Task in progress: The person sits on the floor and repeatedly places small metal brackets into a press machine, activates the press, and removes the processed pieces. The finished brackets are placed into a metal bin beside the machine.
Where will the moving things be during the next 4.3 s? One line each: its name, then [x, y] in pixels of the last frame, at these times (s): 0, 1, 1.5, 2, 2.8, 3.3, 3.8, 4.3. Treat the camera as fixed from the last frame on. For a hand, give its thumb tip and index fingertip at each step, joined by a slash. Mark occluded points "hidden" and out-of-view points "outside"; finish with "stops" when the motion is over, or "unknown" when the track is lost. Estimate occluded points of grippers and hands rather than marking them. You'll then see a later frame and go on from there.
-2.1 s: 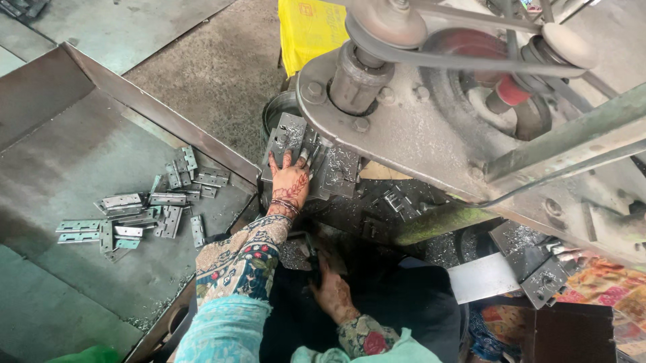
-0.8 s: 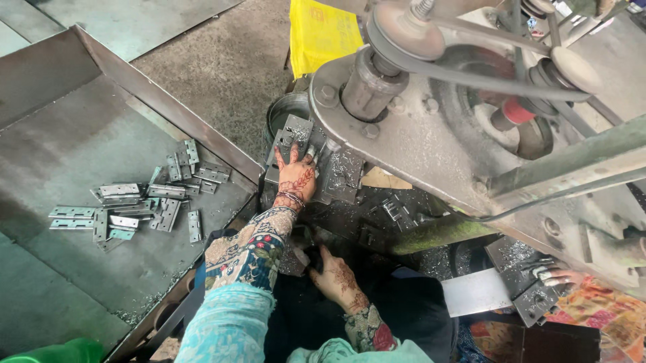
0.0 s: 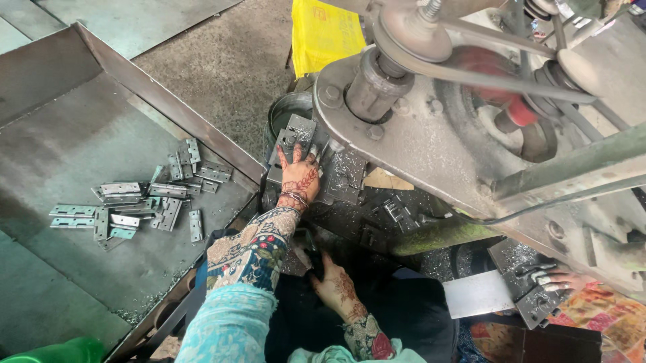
steel hinge bracket: [324, 154] [326, 150] [325, 166] [313, 184] [337, 192] [310, 186] [317, 183] [322, 167]
left hand: [314, 168]/[319, 153] [316, 167]/[320, 151] [310, 190]/[312, 177] [312, 202]/[316, 183] [316, 194]/[316, 189] [298, 188]/[303, 167] [306, 202]/[310, 185] [312, 178]/[314, 171]
right hand: [312, 276]/[324, 246] [305, 287]/[320, 257] [313, 276]/[325, 243] [313, 276]/[325, 247] [343, 207]/[345, 197] [321, 206]/[311, 182] [320, 239]/[324, 214] [310, 280]/[325, 250]

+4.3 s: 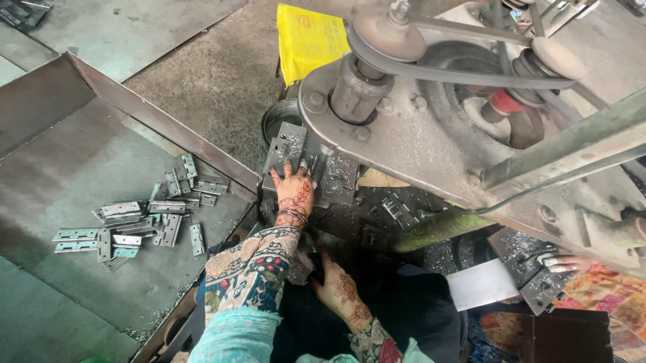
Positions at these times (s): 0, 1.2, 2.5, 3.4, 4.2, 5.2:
steel hinge bracket: [197, 239] [197, 239] [196, 230] [194, 212] [308, 186] [312, 165]
left hand: [307, 181]/[308, 174] [308, 180]/[310, 165] [206, 242]/[196, 232] [205, 214]/[182, 199] [304, 203]/[308, 187] [305, 189]/[314, 171]
right hand: [313, 282]/[325, 251] [316, 278]/[325, 246] [308, 270]/[316, 243] [310, 272]/[320, 245] stops

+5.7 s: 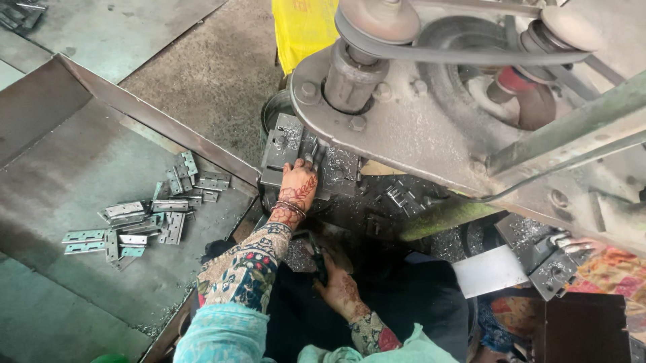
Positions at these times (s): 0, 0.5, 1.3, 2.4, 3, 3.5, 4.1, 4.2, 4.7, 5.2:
steel hinge bracket: [314, 154] [315, 158] [317, 155] [318, 153] [311, 178] [309, 187] [318, 177] [312, 177] [316, 165] [315, 157]
left hand: [310, 182]/[312, 178] [310, 181]/[313, 172] [307, 171]/[307, 169] [311, 169]/[313, 151] [301, 200]/[302, 192] [305, 200]/[308, 184] [300, 187]/[298, 164] [301, 192]/[303, 170] [310, 185]/[309, 171] [305, 179]/[307, 170]
right hand: [314, 284]/[324, 249] [313, 286]/[325, 251] [315, 279]/[325, 248] [313, 290]/[324, 256] [313, 278]/[324, 244] [316, 268]/[327, 241] [331, 194]/[334, 183] [327, 201]/[325, 187] [318, 276]/[328, 243] [314, 287]/[325, 253]

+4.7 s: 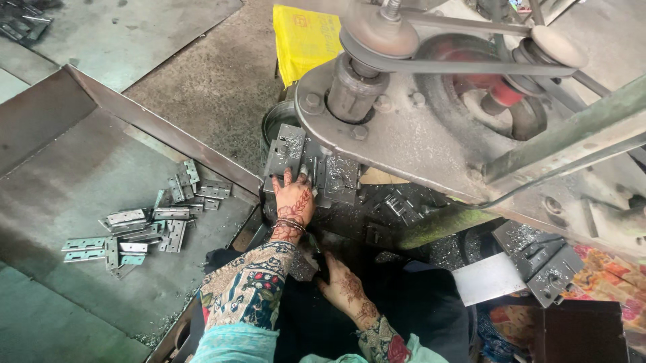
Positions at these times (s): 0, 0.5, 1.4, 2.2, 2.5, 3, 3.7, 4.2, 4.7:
steel hinge bracket: [316, 172] [316, 165] [319, 163] [289, 178] hidden hidden hidden hidden hidden
steel hinge bracket: hidden hidden hidden hidden hidden hidden hidden [193, 225] [313, 181]
steel hinge bracket: [173, 235] [173, 235] [173, 235] [173, 235] [173, 235] [167, 228] [204, 250] [196, 263] [196, 263]
left hand: [310, 192]/[310, 178] [305, 186]/[308, 178] [307, 183]/[309, 173] [290, 187]/[290, 172] [214, 221]/[210, 210] [186, 239]/[185, 226] [207, 261]/[184, 241] [203, 230]/[189, 219] [316, 211]/[315, 188]
right hand: [318, 283]/[328, 249] [314, 294]/[325, 260] [319, 280]/[326, 251] [322, 270]/[331, 244] [317, 266]/[326, 242] [318, 267]/[325, 240] [320, 266]/[328, 241] [315, 270]/[322, 243] [318, 272]/[323, 241]

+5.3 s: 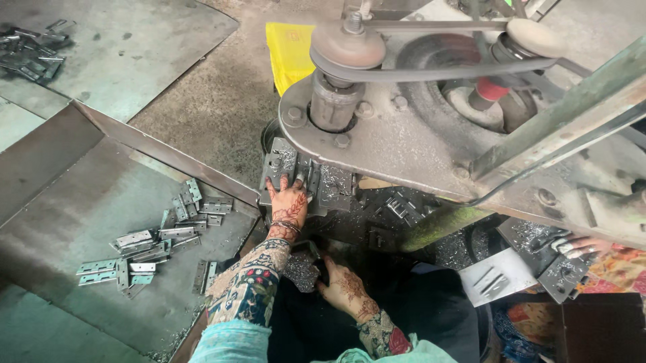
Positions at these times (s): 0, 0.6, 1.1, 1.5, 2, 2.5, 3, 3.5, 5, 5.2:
black machine lever handle: [320, 265] [319, 274] [318, 283] [317, 270] [318, 285] [315, 272] [316, 270] [320, 270] [319, 271] [318, 282]
steel hinge bracket: [310, 179] [309, 179] [311, 176] [306, 176] [311, 174] [308, 197] [302, 201] [324, 193] [308, 173] [310, 169]
left hand: [308, 198]/[303, 193] [298, 193]/[302, 178] [300, 190]/[304, 177] [301, 190]/[303, 174] [302, 185]/[307, 170] [296, 218]/[299, 210] [295, 213]/[301, 199] [294, 205]/[290, 182] [299, 188]/[303, 182] [301, 183]/[302, 180]
right hand: [318, 285]/[326, 253] [316, 292]/[326, 261] [314, 303]/[324, 269] [314, 287]/[324, 257] [316, 302]/[327, 269] [311, 291]/[320, 258] [312, 280]/[321, 255] [332, 206]/[339, 195] [319, 291]/[327, 261] [316, 304]/[328, 273]

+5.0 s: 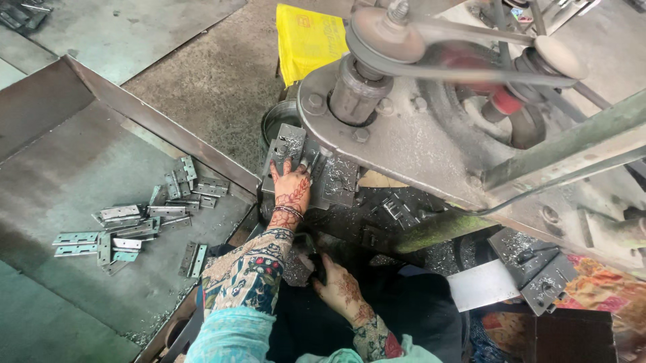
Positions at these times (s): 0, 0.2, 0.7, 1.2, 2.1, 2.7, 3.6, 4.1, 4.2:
steel hinge bracket: [193, 260] [193, 260] [193, 260] [193, 260] [193, 252] [257, 170] [311, 173] [311, 167] [312, 167]
left hand: [305, 179]/[308, 173] [306, 174]/[308, 171] [308, 180]/[309, 167] [303, 180]/[306, 159] [193, 255]/[178, 240] [259, 182]/[265, 161] [300, 196]/[300, 190] [302, 185]/[302, 175] [299, 184]/[302, 175]
right hand: [316, 284]/[325, 254] [311, 296]/[325, 266] [315, 281]/[324, 251] [312, 289]/[321, 253] [313, 272]/[322, 244] [310, 275]/[317, 245] [309, 275]/[318, 245] [307, 279]/[319, 246] [309, 281]/[321, 250]

